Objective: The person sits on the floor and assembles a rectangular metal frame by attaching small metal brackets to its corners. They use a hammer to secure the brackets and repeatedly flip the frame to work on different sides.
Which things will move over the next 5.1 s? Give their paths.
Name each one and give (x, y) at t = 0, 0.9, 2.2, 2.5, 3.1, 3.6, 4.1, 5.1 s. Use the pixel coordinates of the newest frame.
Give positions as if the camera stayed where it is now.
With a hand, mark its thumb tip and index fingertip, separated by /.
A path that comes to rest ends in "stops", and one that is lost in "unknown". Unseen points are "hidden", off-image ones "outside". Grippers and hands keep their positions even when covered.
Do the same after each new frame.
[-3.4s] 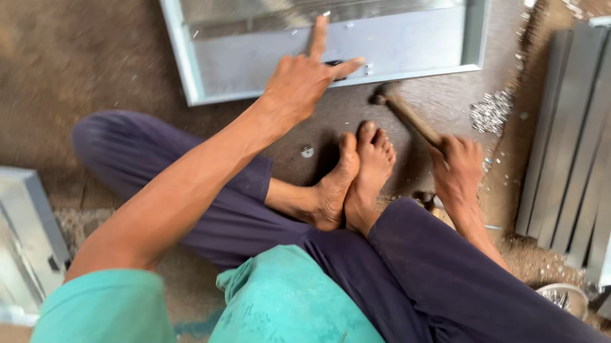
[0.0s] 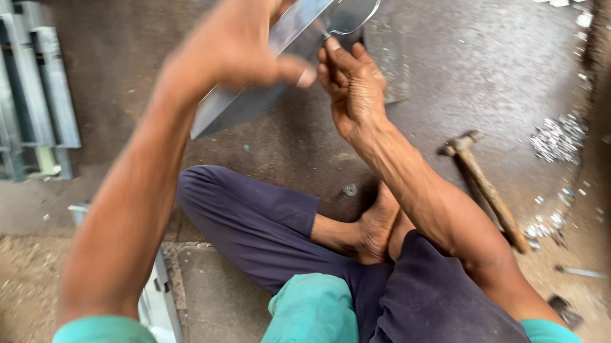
wooden-handled ball-peen hammer: (485, 189) (485, 189) (469, 148) (459, 152) (478, 196) (480, 187) stops
galvanized metal tray frame with black latch: (272, 62) (408, 49) (411, 79) (415, 82) (359, 65) (314, 86) stops
small metal angle bracket: (349, 190) (349, 190) (349, 190) (349, 190) (349, 190) (354, 185) (342, 151) (382, 138)
left hand: (315, 66)/outside (367, 131)/(402, 84) (367, 108)/(404, 84) (365, 112)/(403, 84) (332, 102)/(363, 59) (357, 193)/(358, 173) (338, 153)/(344, 144) (378, 136)/(384, 130)
right hand: (334, 49)/(339, 42) (416, 110)/(416, 92) (455, 146)/(450, 147) (450, 150)/(449, 160) (488, 230)/(498, 236) (534, 123)/(539, 124) (550, 113)/(554, 114) (483, 127)/(478, 122)

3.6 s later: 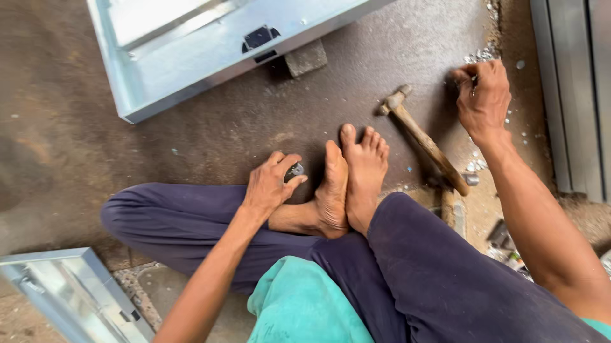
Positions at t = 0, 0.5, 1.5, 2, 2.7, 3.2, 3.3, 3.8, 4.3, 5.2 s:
small metal angle bracket: (296, 171) (276, 137) (311, 115) (322, 121) (309, 106) (308, 115) (310, 114) (307, 110) (317, 112) (316, 80)
left hand: (301, 177)/(297, 157) (274, 139)/(278, 128) (306, 114)/(311, 106) (314, 119)/(315, 111) (311, 125)/(306, 92) (312, 125)/(311, 101) (314, 126)/(311, 99) (313, 125)/(304, 104) (313, 126)/(308, 107) (306, 85)/(311, 77)
right hand: (456, 68)/(461, 68) (470, 54)/(473, 55) (406, 83)/(401, 79) (319, 114)/(320, 107) (336, 105)/(334, 97) (316, 119)/(316, 112) (316, 119)/(316, 110) (313, 115)/(315, 101) (317, 119)/(319, 111) (344, 91)/(345, 78)

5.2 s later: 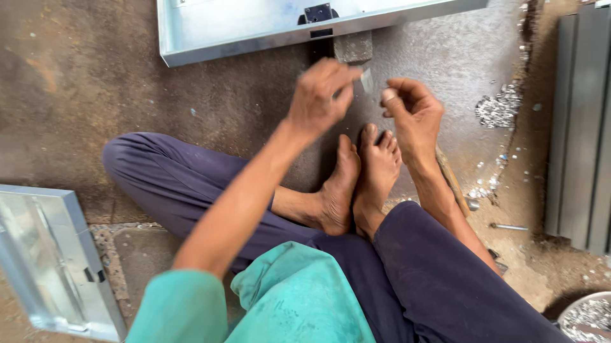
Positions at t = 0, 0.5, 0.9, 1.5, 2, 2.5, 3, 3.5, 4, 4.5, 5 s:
wooden-handled ball-peen hammer: (449, 176) (449, 176) (449, 176) (449, 176) (449, 176) (436, 74) (393, 50) (491, 79) (501, 75) (416, 57) (462, 128)
galvanized metal tray frame with black latch: (296, 15) (296, 15) outside outside outside outside (311, 13) (308, 16) (314, 4) outside outside
small metal angle bracket: (366, 79) (376, 19) (362, 38) hidden hidden hidden hidden hidden hidden hidden hidden
left hand: (353, 82)/(361, 76) (349, 37)/(365, 23) outside (228, 24)/(210, 11) (225, 23)/(206, 18) (224, 27)/(203, 15) (221, 30)/(202, 18) (221, 30)/(203, 27) (218, 31)/(200, 19) (223, 30)/(201, 27) (193, 15)/(196, 36)
right hand: (388, 96)/(391, 85) (464, 84)/(468, 74) outside (369, 48)/(376, 34) (370, 65)/(366, 47) (375, 66)/(366, 41) (356, 51)/(364, 35) (360, 50)/(361, 74) (362, 63)/(363, 78) (411, 68)/(404, 84) (448, 44)/(448, 25)

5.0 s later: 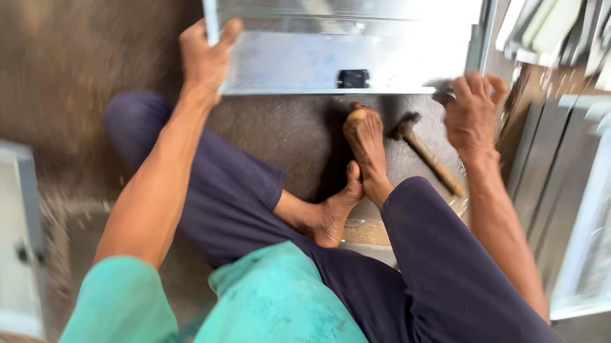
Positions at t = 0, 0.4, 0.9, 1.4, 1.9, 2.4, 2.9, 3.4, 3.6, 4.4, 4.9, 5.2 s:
galvanized metal tray frame with black latch: (348, 33) outside outside outside (3, 237) stops
galvanized metal tray frame with black latch: (587, 233) (587, 233) (587, 233) (587, 233) (587, 233) (587, 233) (471, 134) (402, 74) (354, 55) (340, 62) stops
curved metal handle: hidden hidden hidden hidden hidden hidden hidden (492, 67) (492, 67) (394, 61) (377, 86) (365, 103)
left hand: (243, 23)/(233, 41) (51, 158)/(75, 156) (31, 294)/(41, 298) (47, 292)/(52, 299) (147, 123)/(146, 118) (420, 201)/(425, 192) (441, 284)/(455, 220) (253, 112)/(260, 108) (213, 80)/(203, 53) (360, 78)/(365, 76) (333, 20)/(330, 24) unknown
right hand: (450, 112)/(454, 97) (320, 94)/(295, 92) (69, 158)/(57, 167) (69, 154)/(45, 161) (346, 109)/(341, 104) (581, 214)/(597, 224) unknown

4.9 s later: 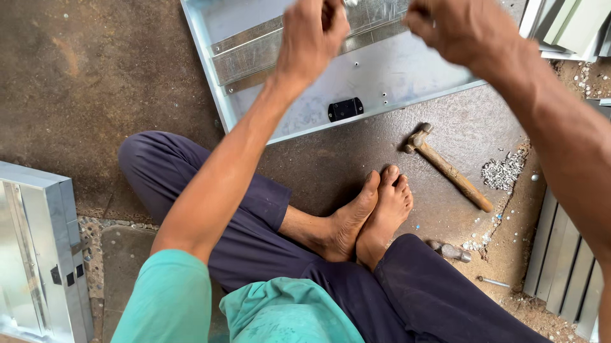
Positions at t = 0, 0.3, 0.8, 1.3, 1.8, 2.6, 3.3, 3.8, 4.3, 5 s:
galvanized metal tray frame with black latch: (344, 43) (344, 43) (344, 43) (344, 43) (344, 43) (348, 70) (375, 64) (394, 59) (380, 65) (353, 79)
curved metal handle: (390, 74) (378, 93) (358, 126) (370, 151) (410, 168) (384, 138) hidden hidden hidden hidden

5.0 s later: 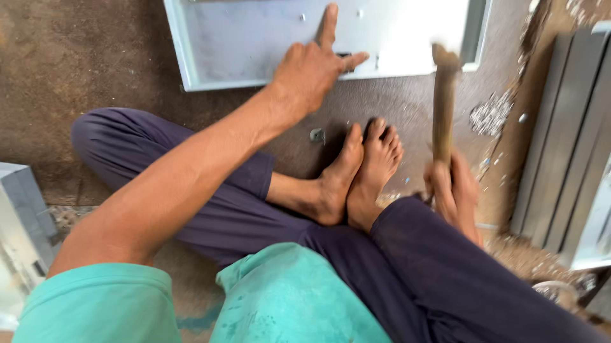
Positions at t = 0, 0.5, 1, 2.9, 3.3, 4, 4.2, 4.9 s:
wooden-handled ball-peen hammer: (443, 114) (441, 76) (430, 107) (509, 147) (509, 147) (509, 147) (509, 147) (450, 73)
galvanized metal tray frame with black latch: (329, 24) (338, 33) (339, 27) hidden hidden (425, 28) (426, 22) (432, 33)
right hand: (438, 167)/(431, 157) (440, 103)/(431, 120) (425, 111)/(423, 123) outside outside (415, 88)/(401, 74) (434, 122)/(444, 113) (450, 123)/(437, 135)

